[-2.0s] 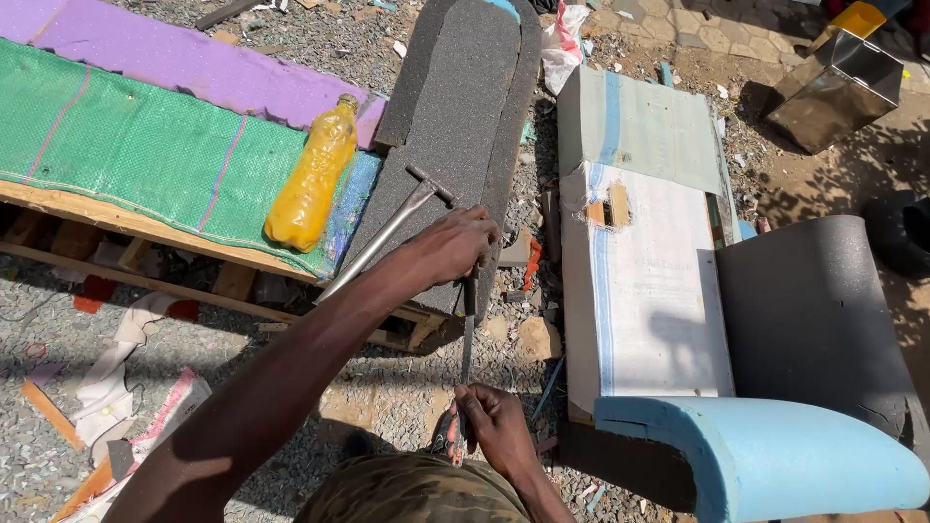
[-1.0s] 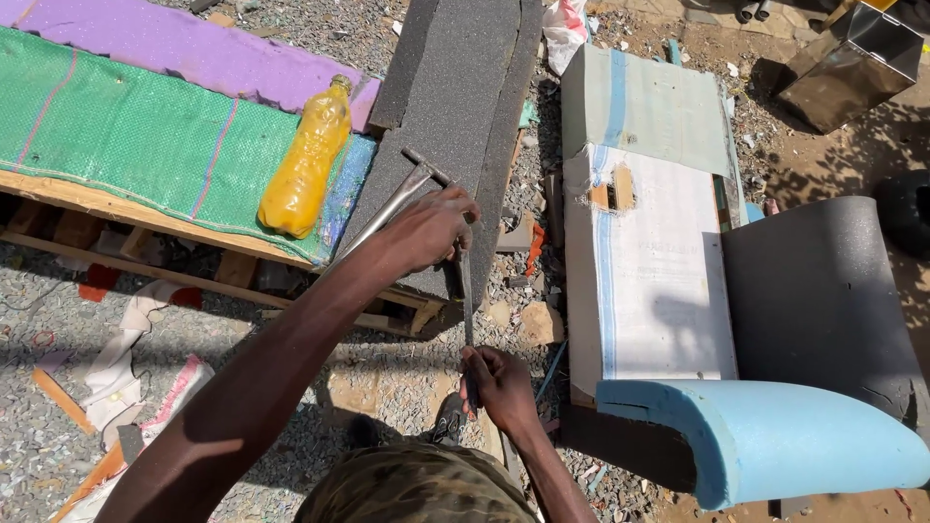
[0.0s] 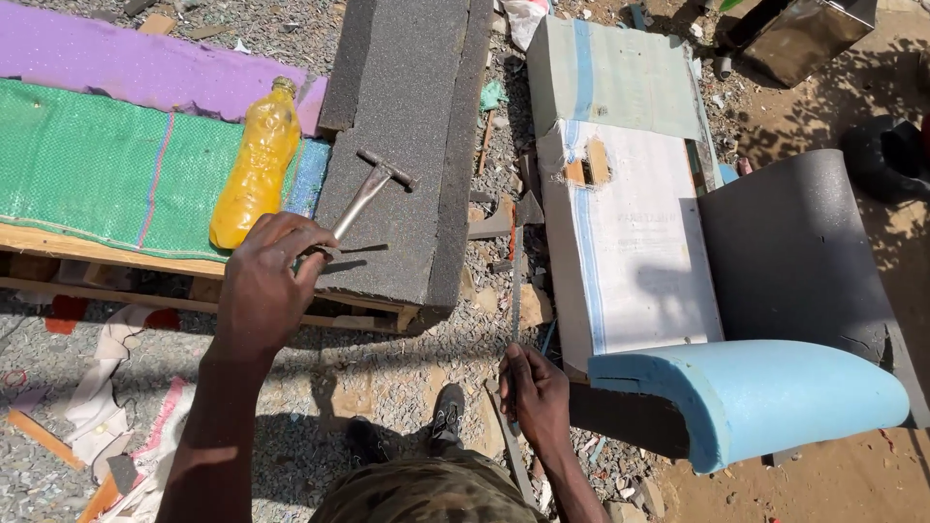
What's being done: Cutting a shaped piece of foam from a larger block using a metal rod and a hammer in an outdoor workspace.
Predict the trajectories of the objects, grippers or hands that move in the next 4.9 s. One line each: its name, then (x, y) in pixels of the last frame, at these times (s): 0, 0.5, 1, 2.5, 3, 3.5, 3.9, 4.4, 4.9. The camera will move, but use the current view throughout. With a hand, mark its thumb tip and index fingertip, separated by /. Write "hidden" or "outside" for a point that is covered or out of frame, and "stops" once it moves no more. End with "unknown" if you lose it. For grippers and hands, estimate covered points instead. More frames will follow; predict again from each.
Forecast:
thin hacksaw blade: (516, 291) (495, 273) (452, 321) (490, 52) (484, 158) (466, 292) (462, 214) (458, 241) (438, 312)
metal hammer: (353, 211) (353, 211) (353, 211) (344, 222) (346, 210) (347, 217) (350, 211) (341, 187) (331, 219)
left hand: (325, 260)/(333, 244) (218, 456)/(154, 428) (259, 336)/(251, 321) (349, 235)/(320, 235) (355, 226)/(333, 228) (358, 219)/(337, 219) (355, 226)/(336, 231) (348, 195)/(327, 193) (411, 243)/(406, 233)
right hand: (511, 349)/(500, 374) (506, 331)/(498, 348) (445, 360)/(452, 349) (504, 98)/(504, 126) (508, 207)/(512, 231) (491, 349)/(503, 372) (480, 271)/(474, 296) (468, 304)/(467, 333) (475, 381)/(474, 391)

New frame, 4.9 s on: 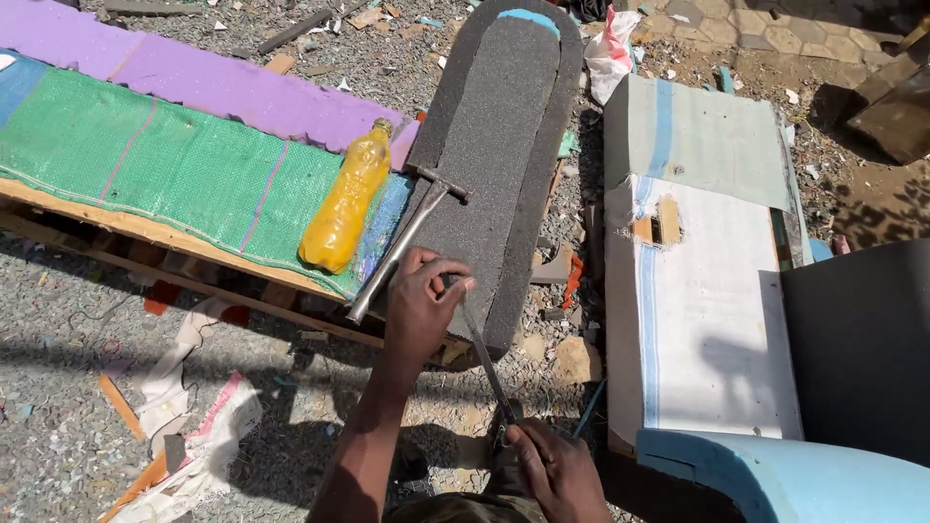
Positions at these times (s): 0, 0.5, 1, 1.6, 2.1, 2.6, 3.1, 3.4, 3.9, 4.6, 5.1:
thin hacksaw blade: (484, 356) (513, 310) (562, 210) (526, 310) (512, 349) (514, 284) (535, 211) (510, 330) (530, 276) (522, 319) (522, 250)
left hand: (468, 284)/(465, 274) (476, 239)/(459, 228) (316, 334)/(244, 308) (455, 263)/(451, 263) (457, 268)/(454, 267) (454, 270)/(449, 270) (447, 270)/(446, 265) (449, 262)/(445, 267) (442, 265)/(445, 267) (441, 269)/(446, 273) (437, 262)/(453, 270)
right hand: (513, 434)/(509, 444) (571, 373)/(583, 396) (596, 267)/(589, 292) (567, 378)/(566, 404) (538, 432)/(527, 462) (525, 357)/(519, 386) (535, 269)/(530, 294) (539, 405)/(545, 435) (549, 344)/(554, 373) (565, 378)/(567, 415) (535, 322)/(530, 350)

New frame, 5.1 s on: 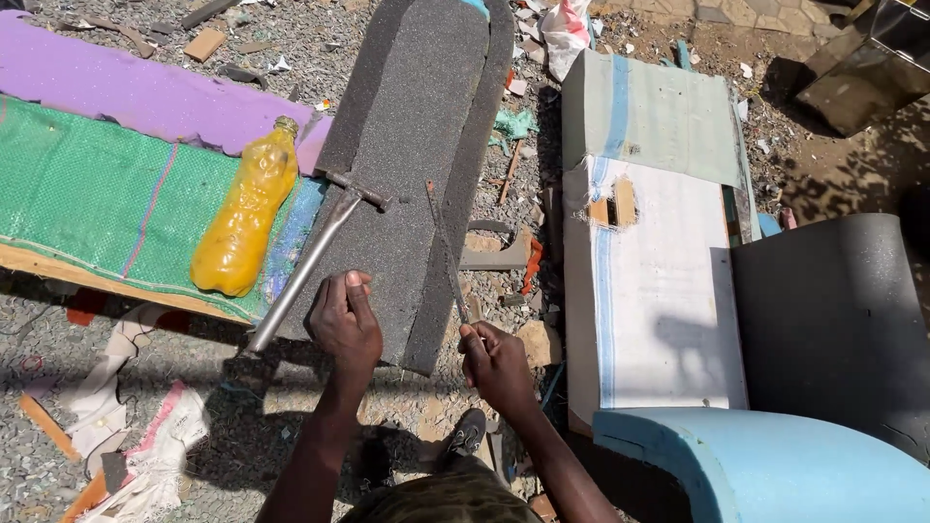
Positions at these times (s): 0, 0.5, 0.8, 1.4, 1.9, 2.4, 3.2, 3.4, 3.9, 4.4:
thin hacksaw blade: (448, 254) (459, 217) (418, 384) (426, 357) (468, 170) (496, 57) (474, 191) (476, 197) (447, 316) (447, 267)
left hand: (347, 275)/(369, 281) (341, 275)/(367, 286) (338, 276)/(363, 276) (344, 265)/(365, 275) (423, 204)/(426, 227) (408, 212)/(416, 237) (405, 201)/(422, 235) (403, 198)/(425, 231) (390, 189)/(414, 225) (398, 227)/(410, 227)
right hand: (463, 330)/(459, 360) (466, 278)/(458, 303) (436, 470)/(440, 506) (449, 442)/(438, 473) (480, 236)/(476, 267) (507, 111)/(505, 139) (507, 252)/(512, 282) (511, 257)/(509, 286) (482, 392)/(480, 422) (460, 338)/(453, 367)

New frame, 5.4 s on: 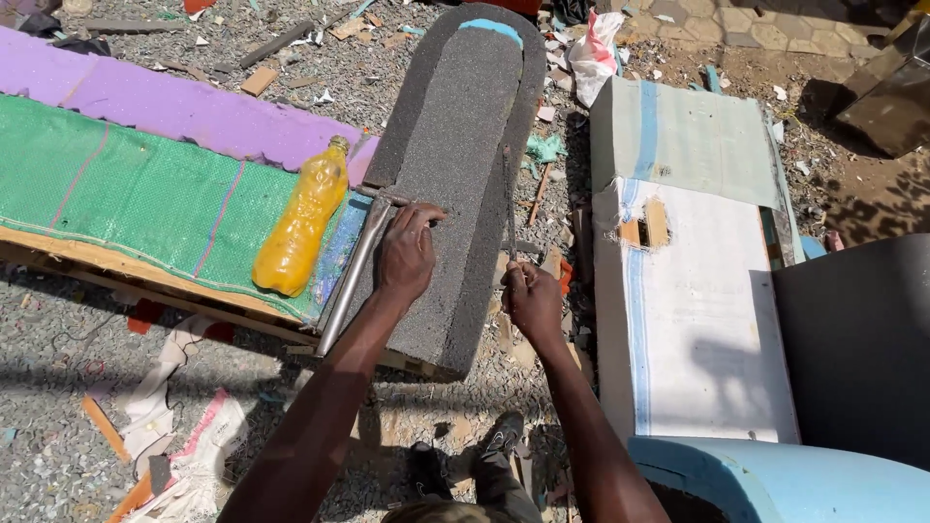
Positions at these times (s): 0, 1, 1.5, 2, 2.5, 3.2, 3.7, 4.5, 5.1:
thin hacksaw blade: (510, 206) (490, 293) (514, 189) (523, 139) (509, 201) (495, 247) (515, 187) (524, 92) (536, 69)
right hand: (513, 263)/(505, 293) (514, 353)/(532, 385) (531, 247)/(532, 277) (533, 191)/(535, 218) (520, 258)/(510, 278) (502, 308)/(490, 331) (530, 247)/(520, 269) (539, 147)/(533, 170) (545, 118)/(542, 139)

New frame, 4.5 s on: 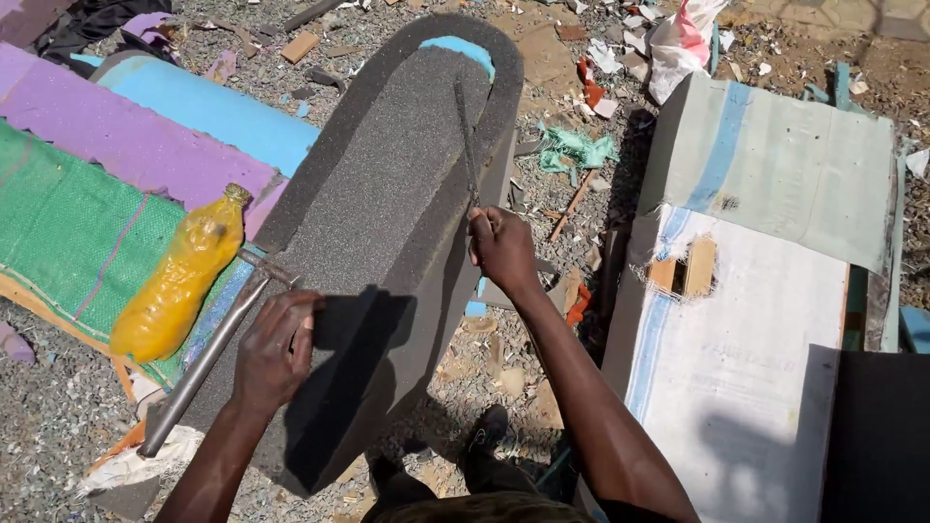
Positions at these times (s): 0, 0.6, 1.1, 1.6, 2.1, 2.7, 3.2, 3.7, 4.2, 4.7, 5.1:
thin hacksaw blade: (466, 142) (488, 112) (475, 150) (426, 290) (414, 317) (423, 290) (458, 178) (503, 196) (541, 174) (547, 133) (532, 133)
left hand: (305, 317)/(321, 314) (307, 320)/(321, 305) (313, 317)/(324, 304) (307, 310)/(310, 293) (227, 378)/(281, 304) (367, 208)/(378, 193) (366, 207)/(375, 192) (414, 178)/(401, 149) (464, 135)/(449, 109) stops
right hand: (478, 212)/(469, 238) (495, 175)/(487, 201) (490, 215)/(487, 250) (452, 353)/(454, 382) (438, 395)/(447, 407) (441, 365)/(440, 398) (467, 245)/(467, 277) (522, 256)/(517, 291) (566, 235)/(560, 256) (573, 193)/(572, 219) (564, 193)/(552, 216)

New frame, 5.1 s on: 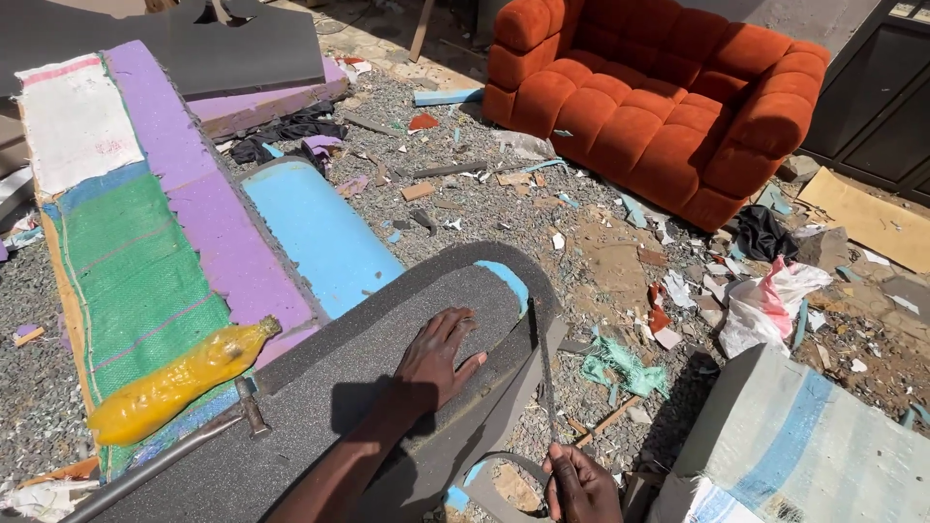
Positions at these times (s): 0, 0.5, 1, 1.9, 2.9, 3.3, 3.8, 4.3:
thin hacksaw blade: (546, 375) (536, 387) (531, 428) (536, 421) (501, 402) (520, 393) (485, 442) (444, 520)
left hand: (481, 352)/(475, 326) (484, 354)/(476, 323) (485, 353)/(479, 323) (470, 341)/(473, 311) (458, 354)/(461, 307) (438, 484)/(451, 392) (404, 514)/(420, 417) outside/(332, 484)
right hand: (556, 451)/(538, 469) (534, 466)/(516, 485) (514, 511)/outside (520, 503)/outside (489, 485)/(470, 512) (508, 477)/(486, 502) outside outside

